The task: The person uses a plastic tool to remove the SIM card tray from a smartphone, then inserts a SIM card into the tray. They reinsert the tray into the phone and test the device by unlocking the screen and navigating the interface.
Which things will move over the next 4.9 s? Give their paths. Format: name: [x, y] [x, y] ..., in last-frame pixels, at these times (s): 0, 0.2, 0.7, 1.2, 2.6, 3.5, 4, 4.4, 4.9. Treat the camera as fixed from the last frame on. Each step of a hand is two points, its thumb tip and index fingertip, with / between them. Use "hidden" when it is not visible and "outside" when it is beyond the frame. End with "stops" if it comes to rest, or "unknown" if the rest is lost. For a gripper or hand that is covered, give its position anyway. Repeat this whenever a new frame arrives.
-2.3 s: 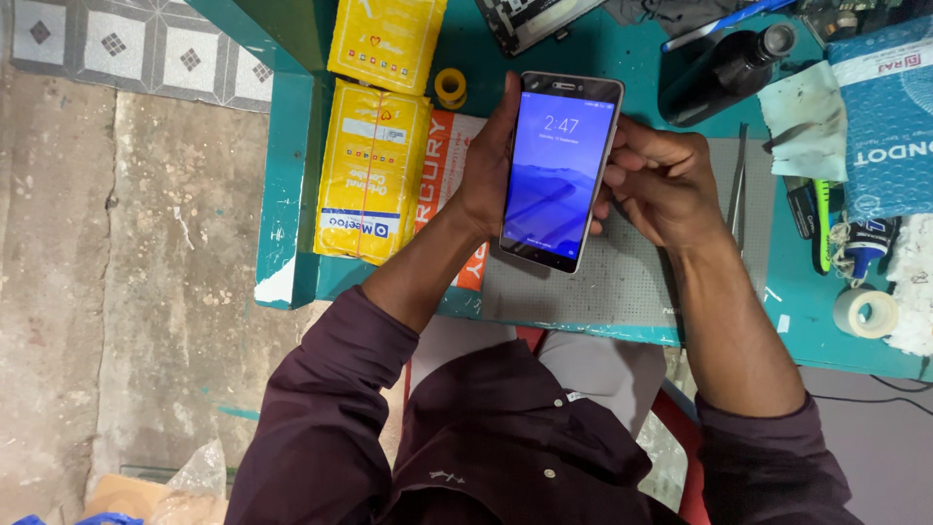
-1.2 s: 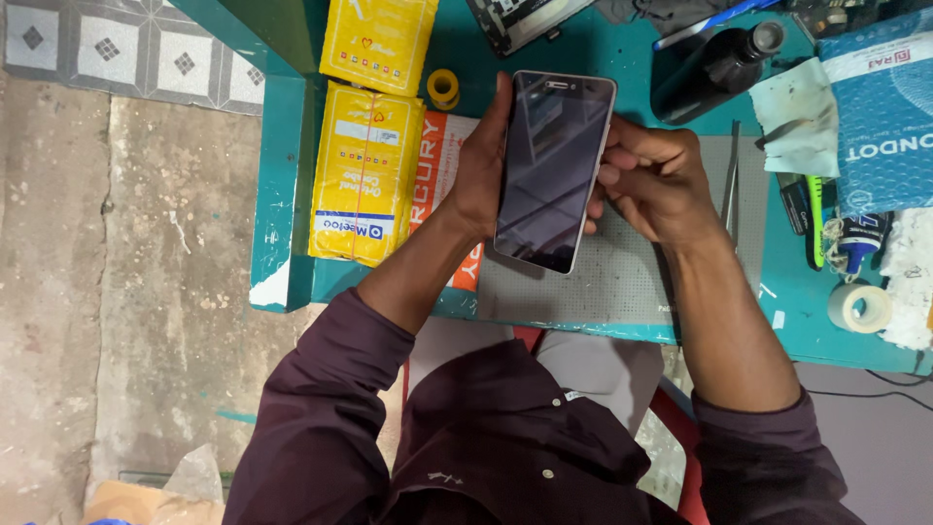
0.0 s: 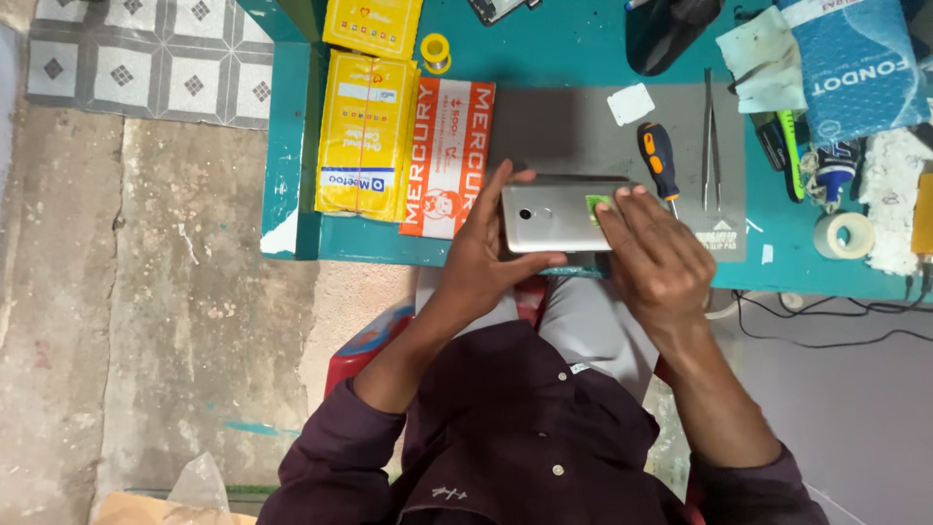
smartphone with green sticker: [569, 216] [559, 222] [553, 241] [555, 262] [588, 266] [605, 249] [607, 237] stops
black and orange screwdriver: [659, 165] [659, 165] [661, 178] [762, 141] [683, 207] stops
left hand: [556, 258]/[508, 155] [538, 253]/[497, 165] [511, 257]/[496, 180] [501, 248]/[499, 200] [532, 216]/[556, 216] [544, 259]/[541, 214] [609, 274]/[611, 243] [615, 273]/[612, 237] [608, 266]/[616, 237]
right hand: [617, 221]/[602, 202] [592, 261]/[591, 230] [636, 199]/[654, 167] [747, 167]/[761, 147] [624, 291]/[645, 279] [631, 278]/[658, 260] [629, 280]/[653, 249] [620, 277]/[645, 257] [625, 285]/[646, 265]

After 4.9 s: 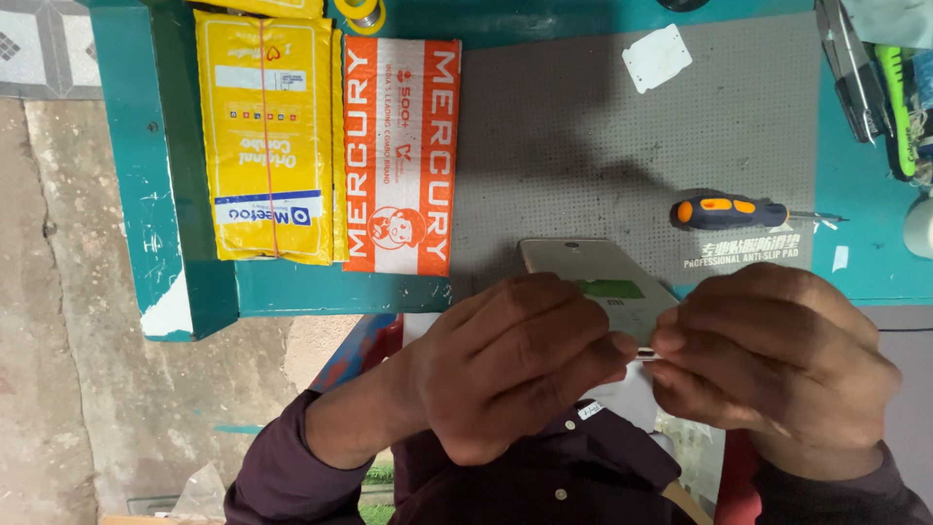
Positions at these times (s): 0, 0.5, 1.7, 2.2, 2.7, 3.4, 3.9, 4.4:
smartphone with green sticker: [605, 295] [642, 297] [653, 303] [657, 327] [622, 319] [649, 271] [543, 190] [522, 224]
black and orange screwdriver: [735, 211] [735, 211] [735, 211] [735, 211] [735, 211] [735, 211] [780, 159] [831, 98]
left hand: [607, 359]/[616, 340] [609, 338]/[610, 300] [608, 333]/[614, 279] [627, 364]/[631, 316] [636, 407]/[647, 360] [569, 277]/[574, 235] [468, 186]/[448, 144] [446, 182]/[449, 156]
right hand: [635, 364]/[667, 343] [682, 312]/[705, 282] [719, 291]/[734, 285] [684, 327]/[717, 314] [674, 391]/[689, 360] [774, 295]/[803, 267] [648, 218]/[652, 189] [749, 195]/[815, 137]

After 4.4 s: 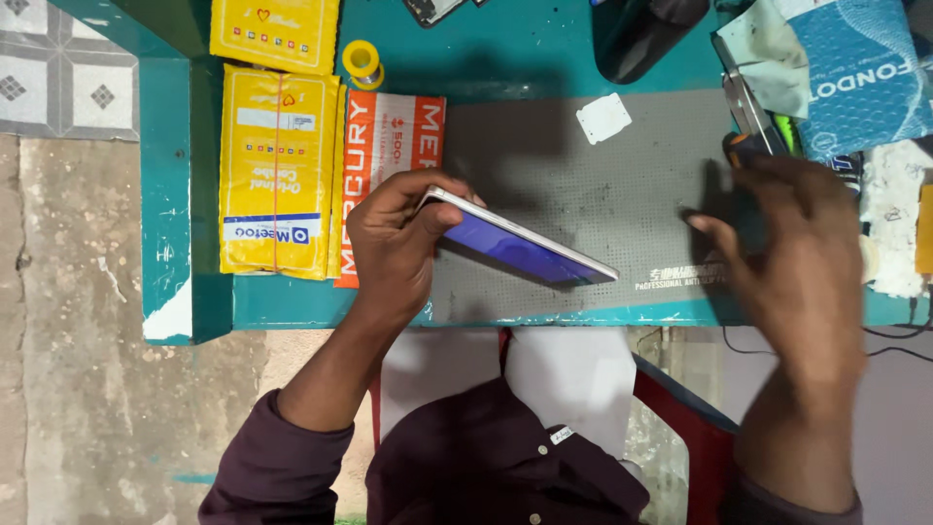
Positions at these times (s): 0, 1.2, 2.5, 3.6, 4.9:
smartphone with green sticker: [520, 241] [542, 224] [542, 212] [560, 204] [496, 237]
left hand: [459, 204]/[460, 185] [445, 184]/[479, 153] [446, 191]/[463, 150] [439, 181]/[484, 149] [379, 178]/[541, 188]
right hand: [698, 224]/[741, 179] [612, 257]/[607, 255] [610, 258]/[602, 254] [632, 248]/[619, 241] [546, 324]/[536, 319]

